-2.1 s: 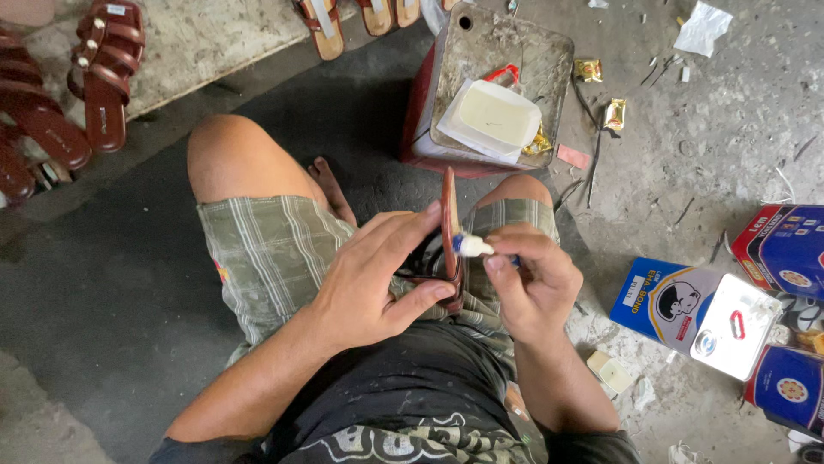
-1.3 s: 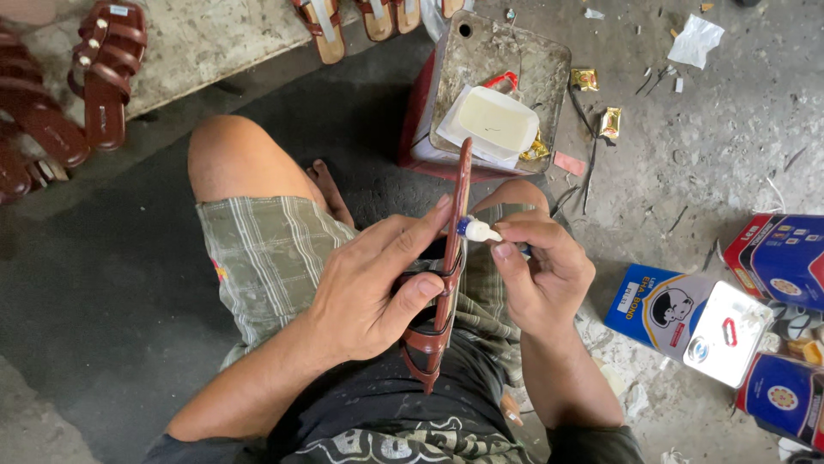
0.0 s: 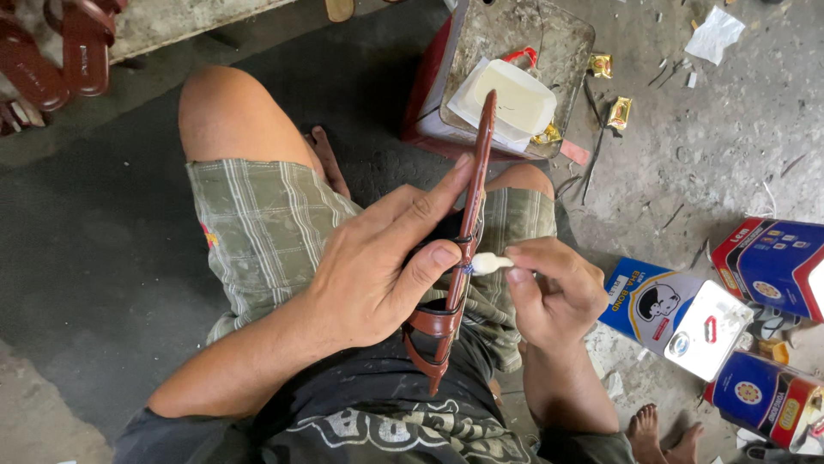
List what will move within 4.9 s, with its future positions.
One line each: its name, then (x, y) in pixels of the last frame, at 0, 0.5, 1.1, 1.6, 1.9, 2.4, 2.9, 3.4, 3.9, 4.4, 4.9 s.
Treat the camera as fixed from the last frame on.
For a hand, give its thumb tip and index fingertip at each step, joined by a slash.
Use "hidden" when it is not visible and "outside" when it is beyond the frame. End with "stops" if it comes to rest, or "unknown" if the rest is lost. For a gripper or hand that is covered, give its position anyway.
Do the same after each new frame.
blue and white toothbrush: (510, 262) (500, 275) (562, 138) (559, 131) (538, 228) (499, 275) (501, 285) (502, 281) (503, 292) (500, 308) (542, 175)
brown strappy sandal with tan sole: (465, 245) (464, 235) (405, 240) (416, 245) (443, 244) (447, 226) (447, 228) (447, 224) (447, 221) (440, 217) (407, 259)
left hand: (452, 250)/(457, 155) (453, 239)/(450, 150) (378, 167)/(426, 159) (359, 202)/(432, 196) (416, 258)/(429, 164) (446, 284)/(429, 143) (448, 280)/(428, 143) (448, 279)/(427, 141) (443, 270)/(426, 144) (434, 259)/(415, 140) (475, 298)/(469, 200)
right hand: (515, 263)/(522, 253) (499, 273)/(511, 263) (565, 156)/(572, 140) (554, 138)/(559, 131) (536, 233)/(540, 219) (502, 277)/(508, 268) (505, 284)/(510, 275) (504, 282)/(512, 273) (504, 289)/(514, 280) (504, 304)/(512, 294) (542, 229)/(496, 196)

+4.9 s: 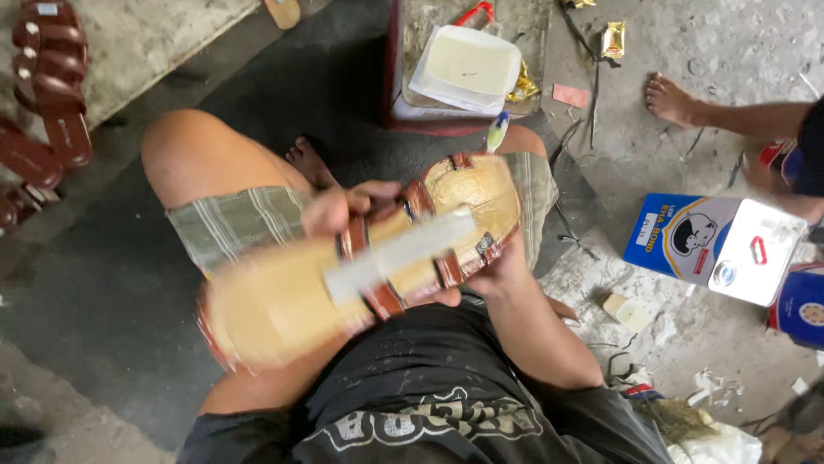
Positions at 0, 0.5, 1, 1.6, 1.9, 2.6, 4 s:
blue and white toothbrush: (493, 144) (517, 63) (550, 67) (497, 187) (489, 181) (488, 180) (495, 230)
brown strappy sandal with tan sole: (373, 264) (463, 217) (305, 75) outside outside (216, 6) (216, 6)
brown strappy sandal with tan sole: (54, 80) (54, 80) (54, 80) (54, 80) (54, 80) (54, 80) (365, 181)
left hand: (445, 289)/(400, 198) (387, 192)/(412, 141) (255, 67)/(243, 38) outside outside outside (254, 192)/(322, 117)
right hand: (506, 200)/(453, 177) (483, 174)/(502, 144) (504, 94)/(502, 96) (463, 206)/(476, 210) (457, 200)/(470, 206) (456, 201)/(468, 205) (447, 277)/(437, 258)

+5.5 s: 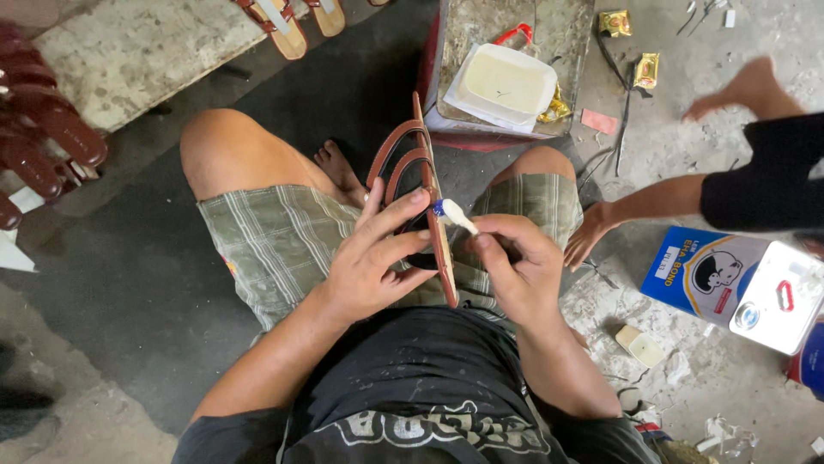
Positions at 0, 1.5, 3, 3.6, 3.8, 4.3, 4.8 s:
blue and white toothbrush: (474, 229) (490, 252) (509, 238) (500, 260) (510, 249) (510, 256) (502, 265)
brown strappy sandal with tan sole: (430, 204) (450, 247) (453, 284) (454, 288) (455, 289) (453, 283) (452, 279)
left hand: (438, 269)/(425, 234) (452, 303)/(438, 233) (431, 270)/(444, 177) (416, 237)/(436, 167) (425, 249)/(438, 170) (422, 245)/(437, 165) (420, 246)/(433, 161)
right hand: (482, 238)/(479, 225) (495, 256)/(498, 248) (509, 239)/(517, 229) (509, 249)/(517, 246) (522, 245)/(524, 237) (514, 249)/(522, 245) (514, 254)/(520, 253)

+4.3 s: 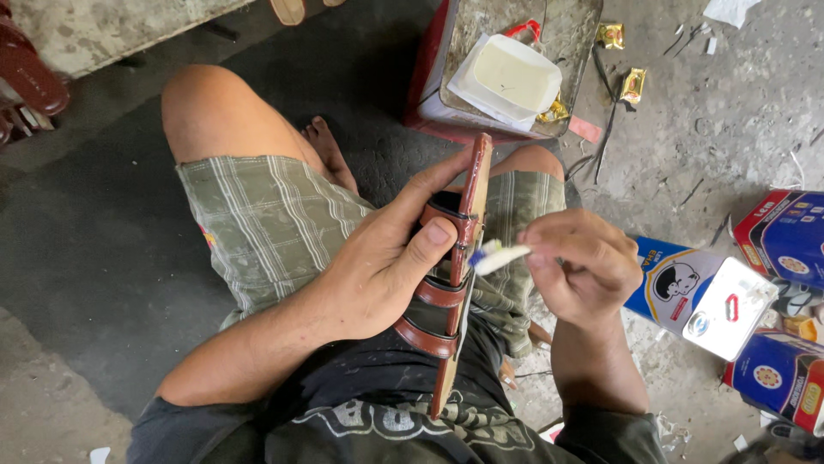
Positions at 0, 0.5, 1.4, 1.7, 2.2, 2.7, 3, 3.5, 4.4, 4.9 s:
blue and white toothbrush: (520, 251) (512, 259) (569, 112) (560, 91) (511, 221) (495, 253) (495, 249) (504, 262) (481, 269) (550, 259)
brown strappy sandal with tan sole: (460, 273) (458, 269) (423, 290) (421, 258) (440, 247) (447, 266) (450, 265) (448, 259) (415, 214) (436, 127)
left hand: (449, 228)/(463, 150) (449, 229)/(461, 145) (399, 278)/(436, 196) (400, 220)/(398, 159) (428, 233)/(415, 145) (438, 254)/(427, 157) (440, 259)/(429, 156) (441, 257)/(425, 154) (391, 225)/(358, 115) (347, 159)/(368, 151)
right hand: (525, 244)/(534, 241) (524, 250)/(532, 248) (573, 124)/(578, 110) (552, 89)/(550, 83) (512, 225)/(512, 212) (502, 248)/(507, 242) (501, 244)/(506, 240) (510, 255)/(514, 251) (491, 268)/(495, 262) (491, 271)/(487, 246)

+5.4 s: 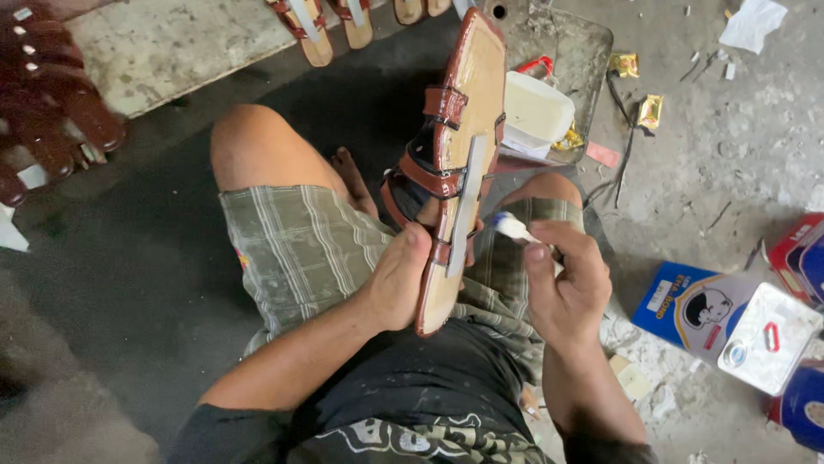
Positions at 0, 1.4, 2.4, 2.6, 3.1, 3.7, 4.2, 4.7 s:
blue and white toothbrush: (533, 240) (502, 270) (505, 294) (531, 262) (576, 130) (562, 174) (488, 248) (500, 280)
brown strappy sandal with tan sole: (458, 170) (454, 169) (467, 164) (486, 186) (463, 208) (435, 192) (454, 191) (452, 188)
left hand: (408, 233)/(469, 207) (420, 240)/(454, 194) (447, 223)/(452, 198) (476, 231)/(472, 186) (481, 248)/(444, 164) (442, 232)/(417, 217) (458, 236)/(444, 249) (453, 241)/(449, 225)
right hand: (534, 241)/(543, 229) (511, 267)/(511, 259) (491, 241)/(521, 241) (505, 236)/(536, 233) (576, 137)/(579, 122) (571, 178)/(567, 168) (496, 256)/(492, 245) (504, 285)/(508, 275)

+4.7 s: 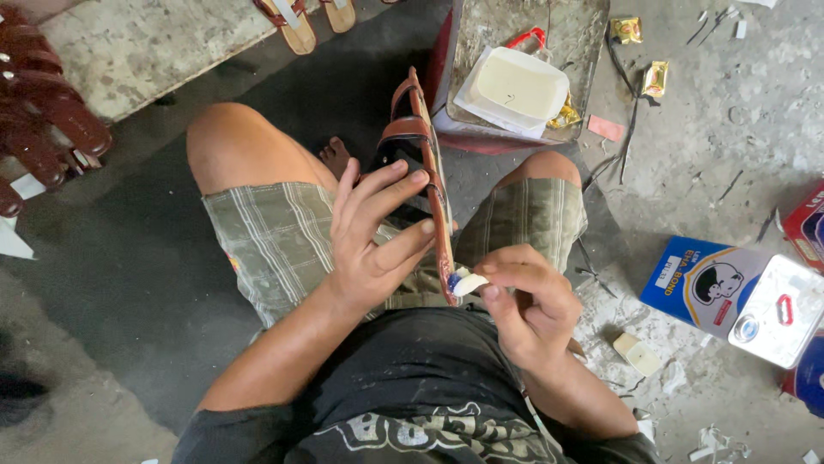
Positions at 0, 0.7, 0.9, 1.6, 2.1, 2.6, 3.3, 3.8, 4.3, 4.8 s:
blue and white toothbrush: (485, 280) (499, 256) (524, 200) (514, 226) (508, 250) (503, 268) (547, 97) (567, 107) (499, 253) (493, 269)
brown strappy sandal with tan sole: (431, 187) (453, 224) (471, 241) (460, 270) (455, 264) (447, 255) (441, 285) (430, 281) (449, 244) (442, 245)
left hand: (437, 240)/(429, 226) (462, 275)/(436, 201) (468, 302)/(462, 205) (459, 294)/(455, 193) (448, 271)/(447, 172) (435, 254)/(433, 163) (393, 211)/(451, 200) (379, 248)/(428, 208) (442, 304)/(420, 155) (440, 313)/(417, 153)
right hand: (489, 284)/(493, 274) (501, 260)/(507, 250) (524, 213)/(528, 200) (516, 231)/(522, 220) (510, 246)/(521, 242) (509, 261)/(516, 252) (553, 107)/(555, 93) (556, 117)/(557, 111) (505, 258)/(503, 247) (501, 269)/(500, 261)

